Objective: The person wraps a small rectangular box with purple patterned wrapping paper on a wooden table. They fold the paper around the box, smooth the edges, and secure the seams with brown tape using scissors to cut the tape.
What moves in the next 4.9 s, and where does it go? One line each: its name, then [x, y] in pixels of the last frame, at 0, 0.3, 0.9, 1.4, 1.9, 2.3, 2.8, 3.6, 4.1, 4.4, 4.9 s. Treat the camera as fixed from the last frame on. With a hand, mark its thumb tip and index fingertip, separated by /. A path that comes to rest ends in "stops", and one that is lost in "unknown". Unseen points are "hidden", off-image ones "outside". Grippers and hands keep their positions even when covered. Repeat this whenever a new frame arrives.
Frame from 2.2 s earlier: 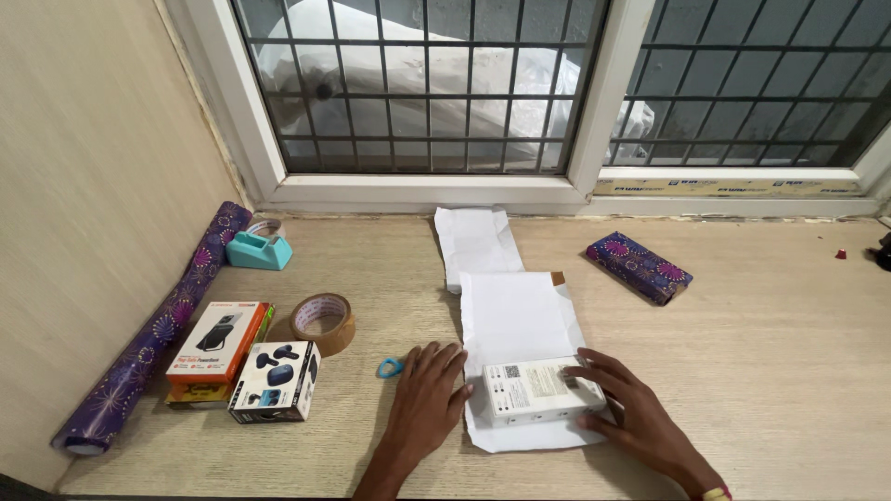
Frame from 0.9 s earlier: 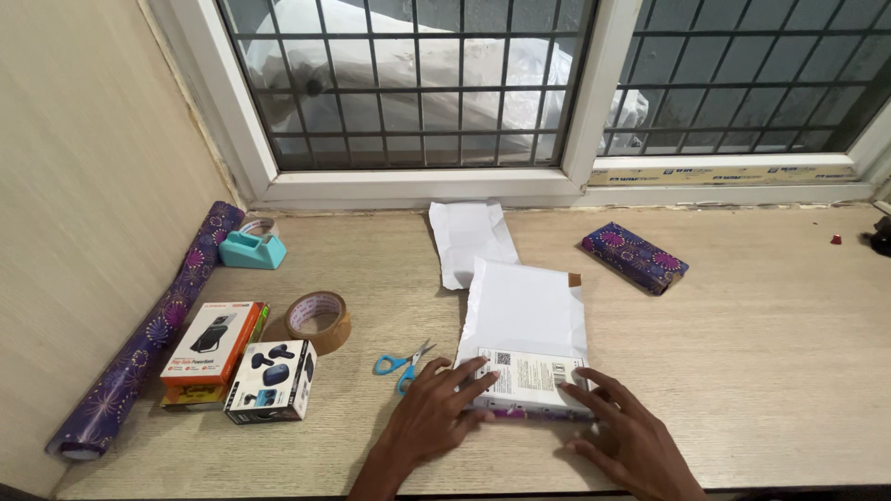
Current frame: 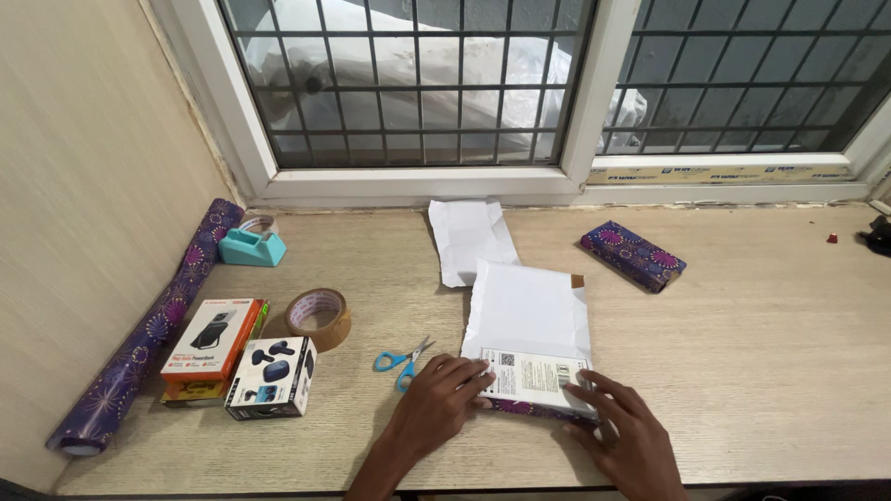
left hand: [488, 406]/[491, 379] [484, 403]/[490, 381] [495, 422]/[485, 387] [485, 429]/[478, 378] [492, 432]/[472, 383] [489, 418]/[474, 386] [490, 416]/[481, 363] [492, 411]/[481, 385] [485, 404]/[479, 380] [483, 403]/[480, 357] [481, 400]/[480, 354]
right hand: [568, 431]/[570, 386] [565, 435]/[572, 395] [567, 440]/[581, 377] [563, 440]/[583, 387] [565, 444]/[580, 380] [573, 429]/[570, 399] [572, 425]/[567, 401] [560, 424]/[561, 403] [563, 413]/[563, 407] [575, 390]/[570, 392] [542, 295]/[548, 260]

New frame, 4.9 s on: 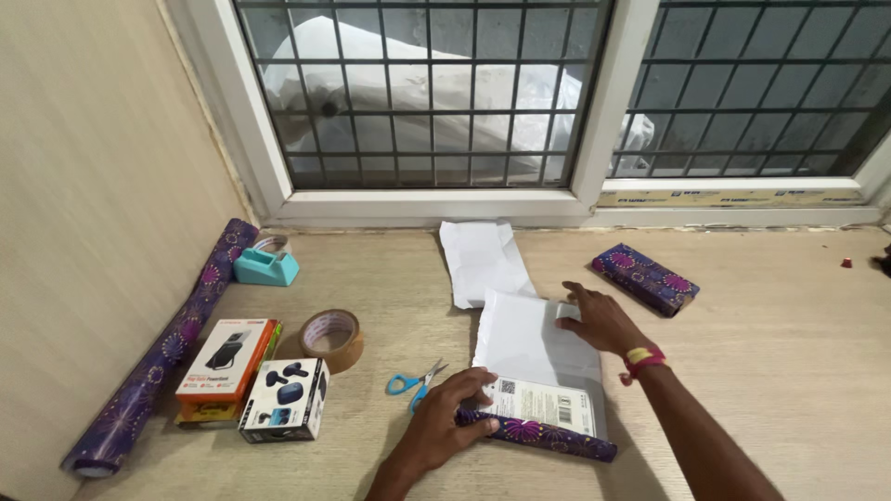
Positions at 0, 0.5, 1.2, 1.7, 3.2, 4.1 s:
white smartwatch box: [537, 411] hidden hidden [541, 412] [534, 387] [532, 380]
purple patterned wrapping sheet with white back: [540, 376] [533, 411] [538, 414] [543, 371] [534, 359] [534, 354]
left hand: [496, 430]/[495, 381] [497, 438]/[492, 389] [496, 440]/[488, 398] [504, 435]/[497, 383] [500, 390]/[489, 363] [501, 376]/[491, 359]
right hand: [557, 321]/[563, 285] [586, 454]/[568, 441] [587, 453]/[590, 449] [567, 425]/[573, 388] [547, 393]/[559, 372] [555, 389]/[560, 360]

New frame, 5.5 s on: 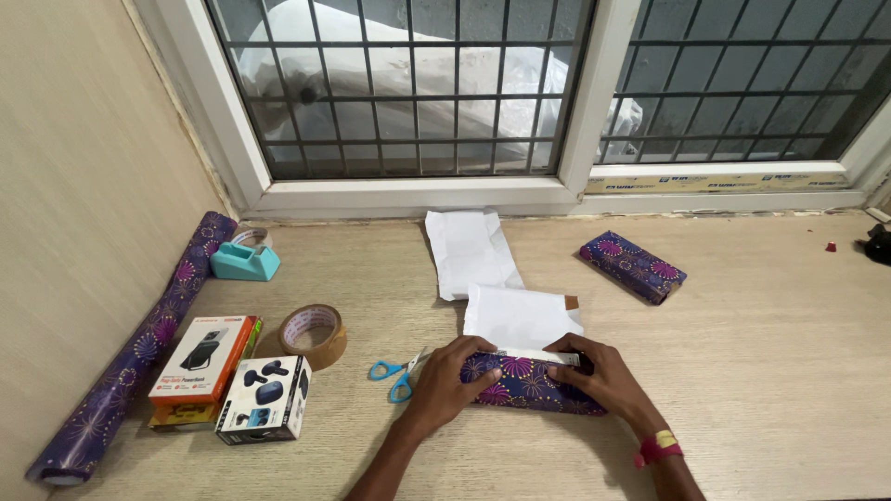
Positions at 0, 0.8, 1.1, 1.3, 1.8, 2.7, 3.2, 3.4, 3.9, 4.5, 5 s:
purple patterned wrapping sheet with white back: [525, 351] [526, 351] [526, 352] [526, 351] [526, 353] [525, 375] [527, 373] [530, 375] [526, 339] stops
left hand: [499, 375]/[492, 354] [492, 374]/[490, 353] [517, 408]/[505, 367] [519, 430]/[523, 392] [507, 420]/[523, 392] [496, 427]/[512, 401] [497, 424]/[515, 393] [499, 421]/[520, 389] [503, 412]/[514, 374] [504, 411]/[511, 365] [504, 413]/[511, 365]
right hand: [547, 372]/[549, 356] [544, 374]/[548, 361] [545, 374]/[548, 359] [546, 374]/[550, 359] [559, 331]/[553, 332] [569, 404]/[559, 386] [560, 413]/[575, 363] [586, 381]/[616, 355] [549, 368]/[565, 344] [544, 351]/[562, 335] [551, 297]/[557, 276]

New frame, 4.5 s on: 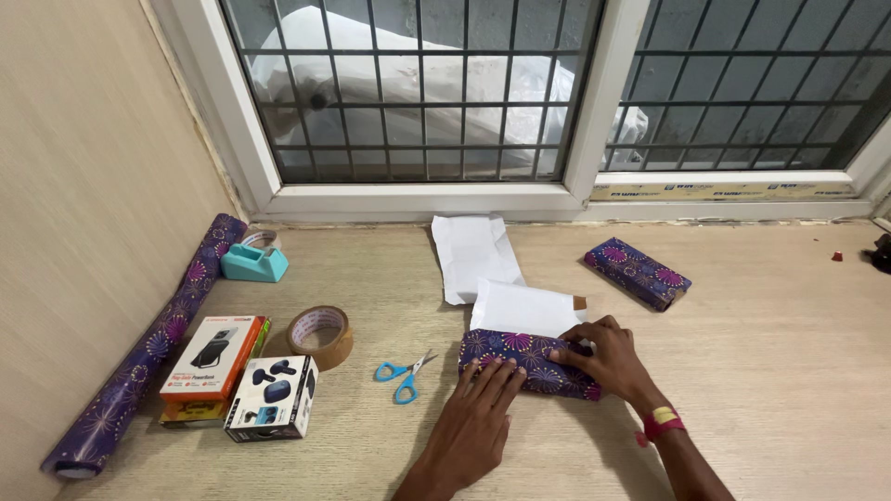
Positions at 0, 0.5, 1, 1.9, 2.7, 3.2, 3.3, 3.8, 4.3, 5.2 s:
white smartwatch box: hidden hidden hidden hidden hidden [535, 377] [532, 382] [528, 403] [547, 372] [533, 372]
purple patterned wrapping sheet with white back: [530, 341] [531, 342] [530, 363] [530, 365] [534, 344] [534, 344] [531, 346] [534, 354] [539, 360] [529, 349]
left hand: [509, 419]/[517, 372] [509, 421]/[517, 373] [507, 418]/[514, 374] [506, 419]/[513, 375] [508, 420]/[516, 374] [495, 403]/[468, 340] [484, 402]/[468, 341] [465, 406]/[462, 380] [463, 418]/[473, 378] [502, 433]/[491, 379]
right hand: [550, 359]/[568, 344] [557, 305]/[563, 284] [571, 341]/[563, 335] [593, 361]/[590, 351] [551, 364]/[558, 343] [548, 408]/[543, 358] [544, 414]/[538, 363] [553, 405]/[549, 384] [566, 411]/[576, 341] [556, 386]/[562, 340]

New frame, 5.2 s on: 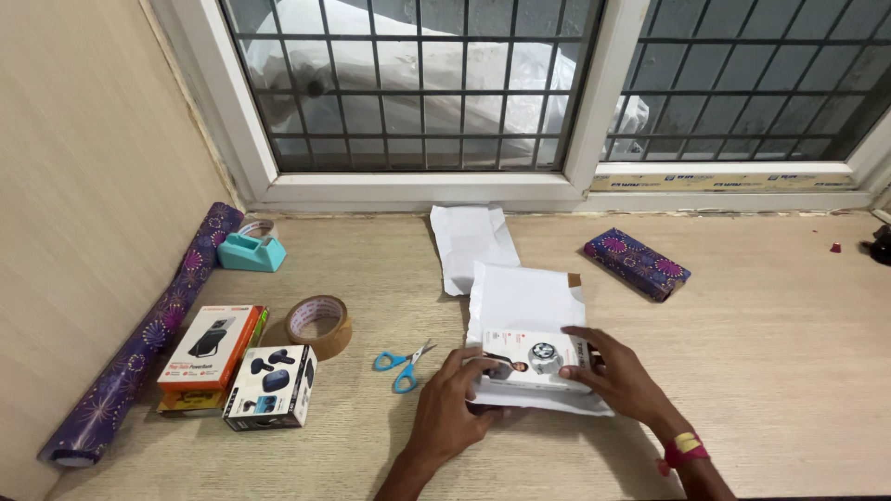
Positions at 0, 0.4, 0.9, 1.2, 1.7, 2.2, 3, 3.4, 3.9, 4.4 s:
white smartwatch box: [536, 360] [531, 372] [535, 376] [534, 374] hidden hidden hidden hidden [546, 357] [551, 377]
purple patterned wrapping sheet with white back: [532, 338] [530, 337] [532, 342] [531, 347] [533, 341] [538, 348] [546, 364] [544, 366] [540, 343] [562, 328]
left hand: [505, 421]/[495, 367] [510, 407]/[494, 371] [497, 392]/[496, 379] [489, 378]/[480, 371] [498, 349]/[480, 328] [499, 354]/[481, 335] [504, 364]/[491, 338] [506, 369]/[498, 352] [468, 334]/[494, 335] [487, 349]/[499, 322]
right hand: [559, 374]/[565, 329] [568, 416]/[564, 340] [554, 402]/[565, 364] [548, 389]/[563, 353] [552, 351]/[560, 340] [562, 362]/[565, 347] [574, 377]/[571, 354] [563, 398]/[569, 362] [568, 396]/[565, 345] [585, 395]/[565, 359]

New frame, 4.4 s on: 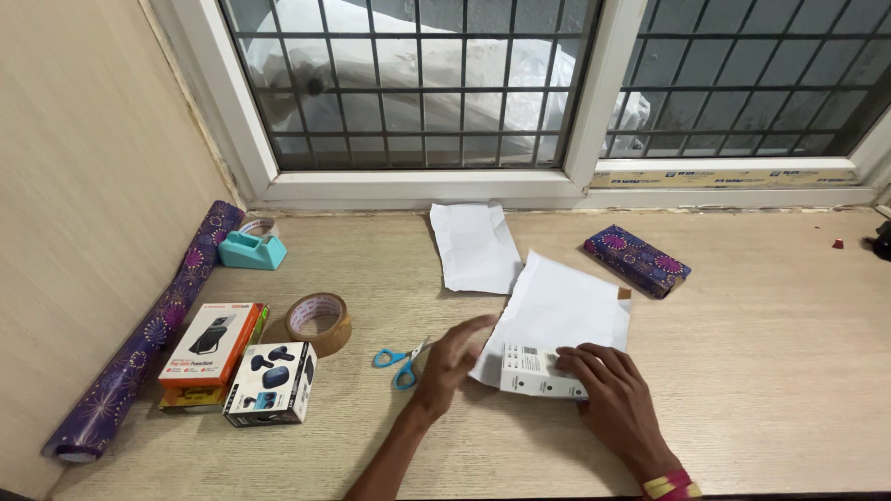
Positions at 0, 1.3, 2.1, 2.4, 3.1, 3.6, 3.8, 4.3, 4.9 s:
purple patterned wrapping sheet with white back: [557, 324] [561, 338] [549, 341] [544, 342] stops
left hand: [481, 345]/[494, 318] [518, 407]/[528, 357] [524, 417]/[513, 353] [525, 401]/[511, 356] [515, 403]/[507, 358] [512, 397]/[502, 357] [510, 389]/[500, 355] [510, 386]/[499, 356] [510, 381]/[499, 355]
right hand: [579, 390]/[560, 354] [567, 421]/[565, 369] [567, 415]/[562, 376] [567, 400]/[560, 368] [561, 408]/[562, 368] [560, 401]/[565, 358] [560, 422]/[568, 361] [556, 396]/[563, 359] [554, 382]/[562, 349]

